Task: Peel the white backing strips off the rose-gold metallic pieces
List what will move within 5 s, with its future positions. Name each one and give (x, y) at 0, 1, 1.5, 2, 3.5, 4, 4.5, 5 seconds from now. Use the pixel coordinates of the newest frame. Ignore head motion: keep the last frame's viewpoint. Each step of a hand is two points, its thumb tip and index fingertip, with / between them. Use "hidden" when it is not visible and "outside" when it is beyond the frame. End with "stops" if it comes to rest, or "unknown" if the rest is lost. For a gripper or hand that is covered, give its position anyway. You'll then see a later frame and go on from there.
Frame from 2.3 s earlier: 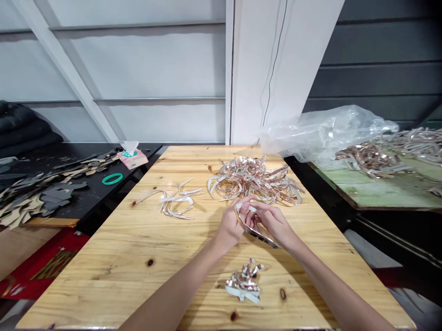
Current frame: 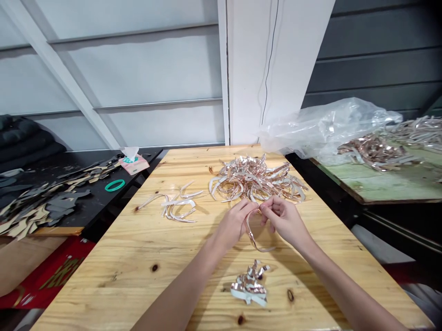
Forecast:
curved rose-gold and white strip: (249, 227) (238, 220) (256, 211) (251, 214) (253, 216) (249, 221) (253, 217) (259, 214)
left hand: (257, 213)/(263, 215) (250, 203)/(251, 220) (259, 215)/(256, 226) (250, 208)/(257, 219) (250, 206)/(259, 223) (259, 213)/(264, 225) (258, 211)/(260, 222) (259, 207)/(257, 215)
right hand: (258, 206)/(262, 211) (256, 210)/(256, 216) (258, 219)/(262, 227) (264, 214)/(266, 218) (262, 207)/(271, 222) (264, 211)/(270, 227) (272, 200)/(281, 215) (296, 191)/(304, 206)

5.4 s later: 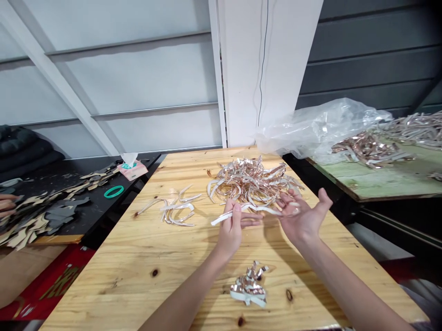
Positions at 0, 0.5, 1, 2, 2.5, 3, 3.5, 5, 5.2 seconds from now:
curved rose-gold and white strip: (243, 208) (239, 215) (236, 219) (232, 212) (228, 215) (237, 212) (233, 210) (237, 209) (228, 205)
left hand: (241, 205)/(243, 211) (241, 211)/(251, 211) (247, 211)/(252, 223) (234, 204)/(243, 217) (236, 206)/(247, 215) (251, 211)/(254, 221) (248, 206)/(253, 216) (252, 210)/(252, 202) (245, 204)/(247, 206)
right hand: (319, 187)/(296, 194) (253, 209)/(256, 221) (252, 213)/(256, 224) (266, 194)/(268, 206) (250, 211)/(255, 223) (252, 212)/(255, 222) (258, 204)/(259, 212) (262, 203)/(267, 209) (261, 203)/(262, 207)

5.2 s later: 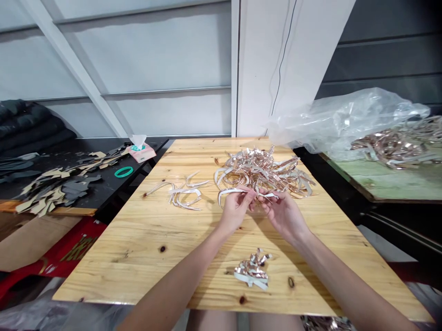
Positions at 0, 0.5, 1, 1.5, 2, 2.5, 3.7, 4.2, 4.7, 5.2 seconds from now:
curved rose-gold and white strip: (239, 190) (210, 176) (187, 193) stops
thin white and foil backing strip: (269, 196) (267, 203) (264, 193) (267, 198) (262, 197) (261, 198) hidden (249, 271) (245, 276) (245, 276)
curved rose-gold and white strip: hidden hidden hidden hidden hidden hidden hidden (239, 187) (247, 187) (240, 196)
left hand: (255, 192)/(255, 194) (218, 172)/(220, 183) (220, 175)/(227, 183) (257, 197)/(259, 199) (252, 197)/(256, 197) (250, 193)/(254, 195) (248, 194)/(247, 201) (237, 191)/(233, 194) (245, 191)/(243, 199) (255, 190)/(249, 197)
right hand: (270, 193)/(271, 196) (270, 197)/(268, 205) (271, 193)/(267, 193) (271, 196)/(269, 197) (268, 198)/(267, 200) (267, 197)/(264, 198) unknown

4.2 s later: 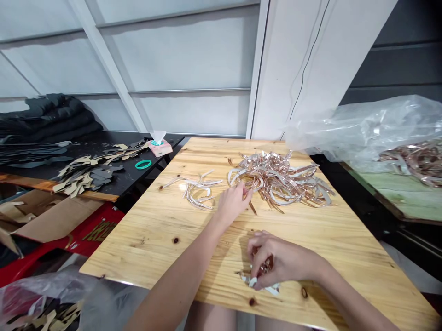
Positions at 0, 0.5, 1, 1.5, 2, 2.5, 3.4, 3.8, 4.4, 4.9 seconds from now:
curved rose-gold and white strip: (253, 188) (262, 188) (256, 197) (258, 193) (261, 198) (262, 198) (263, 201) (274, 205) (272, 205) (274, 210)
left hand: (251, 191)/(246, 194) (261, 192)/(257, 200) (272, 192)/(265, 199) (274, 192)/(263, 196) (270, 193)/(268, 203) (276, 195)/(271, 204) (273, 194)/(269, 206) (277, 203)/(275, 210) (274, 198)/(269, 206) (281, 203)/(274, 212)
right hand: (257, 301)/(252, 285) (291, 192)/(298, 185) (271, 207)/(272, 216) (277, 200)/(275, 203) (277, 201)/(275, 203) (280, 199)/(277, 202) (276, 201)/(275, 205) (277, 202)/(277, 213) (275, 199)/(275, 203) (279, 206)/(283, 214)

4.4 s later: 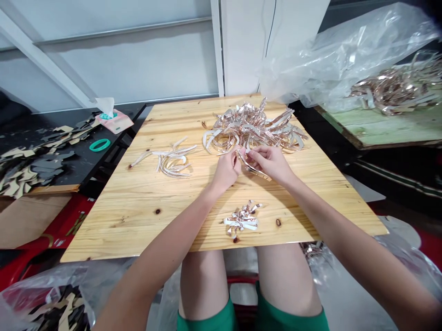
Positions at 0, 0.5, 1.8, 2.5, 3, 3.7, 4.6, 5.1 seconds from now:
curved rose-gold and white strip: (245, 160) (247, 164) (252, 159) (245, 154) (248, 157) (254, 161) (256, 157) (248, 150)
left hand: (246, 151)/(242, 161) (252, 155)/(247, 166) (254, 158)/(251, 171) (239, 147)/(242, 162) (248, 150)/(250, 167) (256, 154)/(257, 168) (255, 154)/(259, 163) (245, 148)/(252, 155)
right hand: (247, 154)/(248, 158) (253, 160)/(257, 166) (258, 161)/(259, 166) (258, 146)/(258, 161) (252, 157)/(254, 167) (266, 149)/(275, 158) (288, 137)/(296, 147) (295, 125)/(279, 138)

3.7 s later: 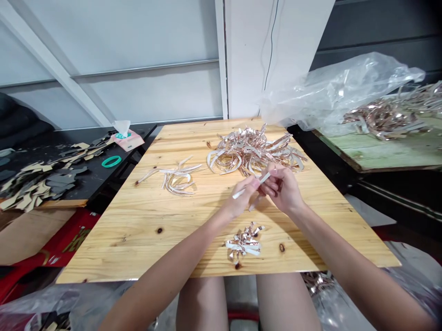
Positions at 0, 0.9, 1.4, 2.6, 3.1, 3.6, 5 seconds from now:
curved rose-gold and white strip: (257, 183) (259, 179) (250, 172) (243, 180) (256, 182) (256, 185) (262, 186)
left hand: (258, 177)/(260, 190) (257, 176)/(262, 185) (248, 172)/(255, 177) (249, 172)/(256, 183) (250, 175)/(255, 186) (261, 181)/(262, 192) (262, 185)/(260, 194)
right hand: (268, 172)/(277, 181) (288, 162)/(297, 170) (294, 151)/(280, 162) (264, 168)/(272, 178) (275, 169)/(284, 178) (277, 169)/(286, 179) (296, 159)/(305, 169)

